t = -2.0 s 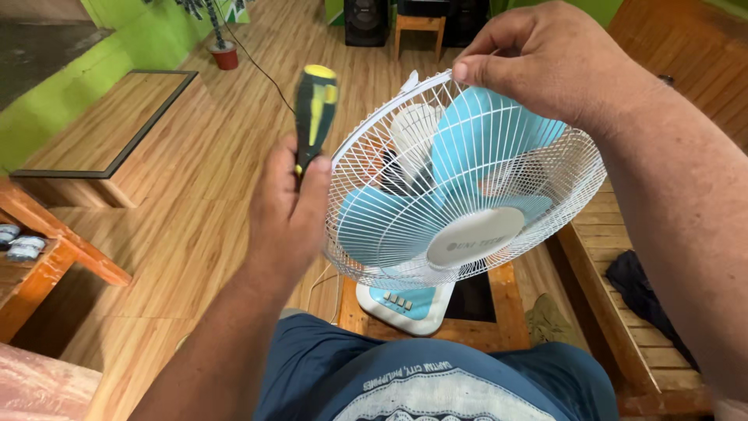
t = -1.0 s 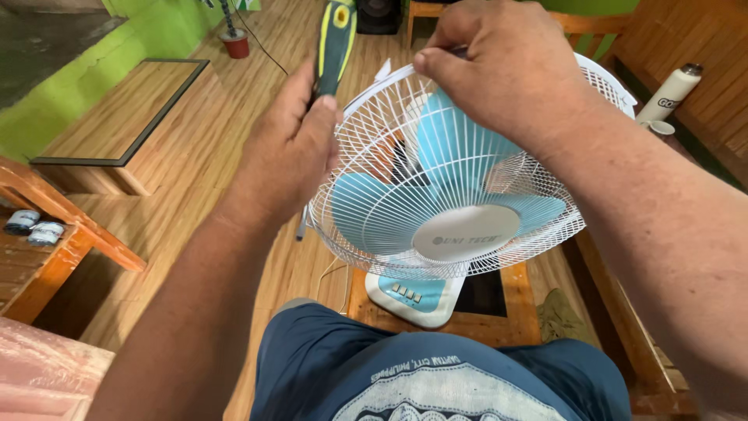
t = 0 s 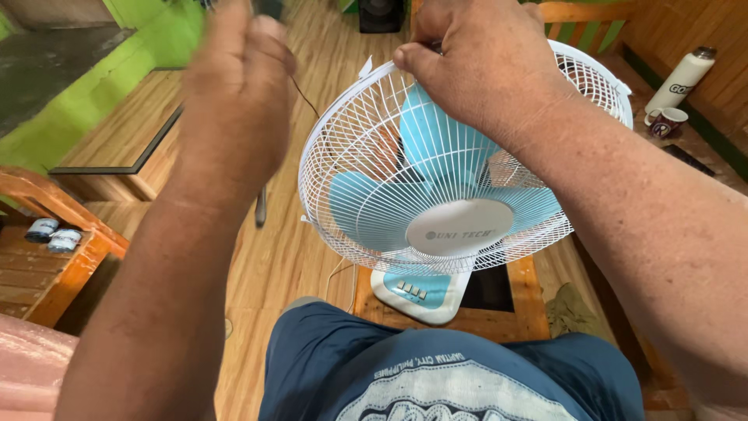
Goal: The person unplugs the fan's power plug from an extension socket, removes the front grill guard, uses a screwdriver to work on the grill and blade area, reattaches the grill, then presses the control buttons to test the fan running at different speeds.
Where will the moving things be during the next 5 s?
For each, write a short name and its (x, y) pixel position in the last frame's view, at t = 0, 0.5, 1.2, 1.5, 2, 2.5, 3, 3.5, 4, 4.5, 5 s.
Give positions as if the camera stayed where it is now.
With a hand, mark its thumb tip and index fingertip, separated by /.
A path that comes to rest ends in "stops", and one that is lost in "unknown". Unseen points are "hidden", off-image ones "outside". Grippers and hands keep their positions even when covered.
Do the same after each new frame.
green and yellow screwdriver: (268, 12) (349, 59) (281, 238) (258, 192) (314, 211) (316, 209) (320, 241) (323, 236) (296, 242) (329, 222) (307, 232)
white and blue desk fan: (450, 187) (447, 187) (431, 199) (424, 204) (414, 212) (412, 216) (403, 222) (412, 223) (414, 223) (411, 228) (412, 222)
left hand: (277, 32)/(278, 29) (339, 91)/(325, 29) (312, 118)/(303, 70) (265, 202)/(264, 188) (326, 218)/(320, 197) (325, 213)/(320, 195) (307, 237)/(320, 223) (306, 233)/(308, 212) (291, 235)/(300, 231) (314, 227)/(315, 217) (296, 228)/(294, 209)

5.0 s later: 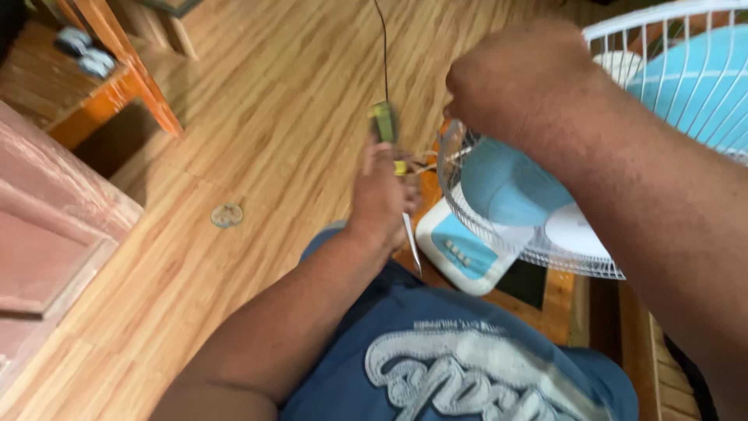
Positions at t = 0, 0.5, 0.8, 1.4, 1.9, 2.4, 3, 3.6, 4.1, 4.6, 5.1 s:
green and yellow screwdriver: (396, 161) (380, 158) (392, 159) (419, 155) (391, 146) (430, 148) (437, 145) (444, 137) (452, 168) (450, 166) (432, 183)
white and blue desk fan: (547, 199) (546, 197) (547, 191) (546, 192) (545, 194) (547, 192) (537, 209) (591, 191) (600, 195) (585, 199) (592, 215)
left hand: (389, 152)/(391, 132) (379, 142)/(395, 149) (388, 147)/(401, 149) (417, 160)/(423, 149) (400, 141)/(412, 142) (425, 150)/(432, 142) (452, 171)/(450, 135) (443, 155)/(446, 156) (450, 174)/(452, 182) (439, 166)/(443, 175) (425, 186)/(432, 181)
right hand: (458, 122)/(482, 107) (458, 117)/(483, 99) (465, 122)/(487, 107) (469, 118)/(481, 100) (469, 117)/(488, 101) (478, 114)/(488, 100) (468, 121)/(472, 103) (588, 275)/(585, 258) (650, 279)/(612, 244) (628, 277)/(612, 249) (592, 284)/(589, 270)

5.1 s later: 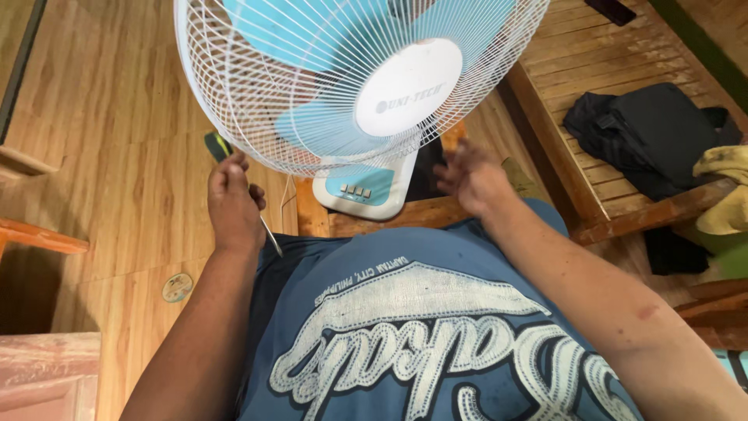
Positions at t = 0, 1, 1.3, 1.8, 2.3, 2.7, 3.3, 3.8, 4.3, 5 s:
green and yellow screwdriver: (231, 161) (420, 217) (565, 147) (598, 213) (629, 200) (627, 194) stops
left hand: (235, 167)/(244, 157) (431, 199)/(447, 212) (423, 196)/(433, 190) (400, 214)/(402, 201) (387, 216)/(390, 206) (362, 206)/(361, 188) (356, 215)/(359, 183) (357, 207)/(363, 187) (351, 223)/(361, 195) (359, 221)/(363, 192)
right hand: (456, 152)/(456, 139) (430, 222)/(422, 192) (541, 171)/(536, 166) (602, 206)/(592, 208) (611, 194)/(602, 197) (601, 189)/(609, 189) (425, 211)/(411, 188) (417, 229)/(401, 206) (424, 230)/(414, 212) (426, 232)/(423, 211)

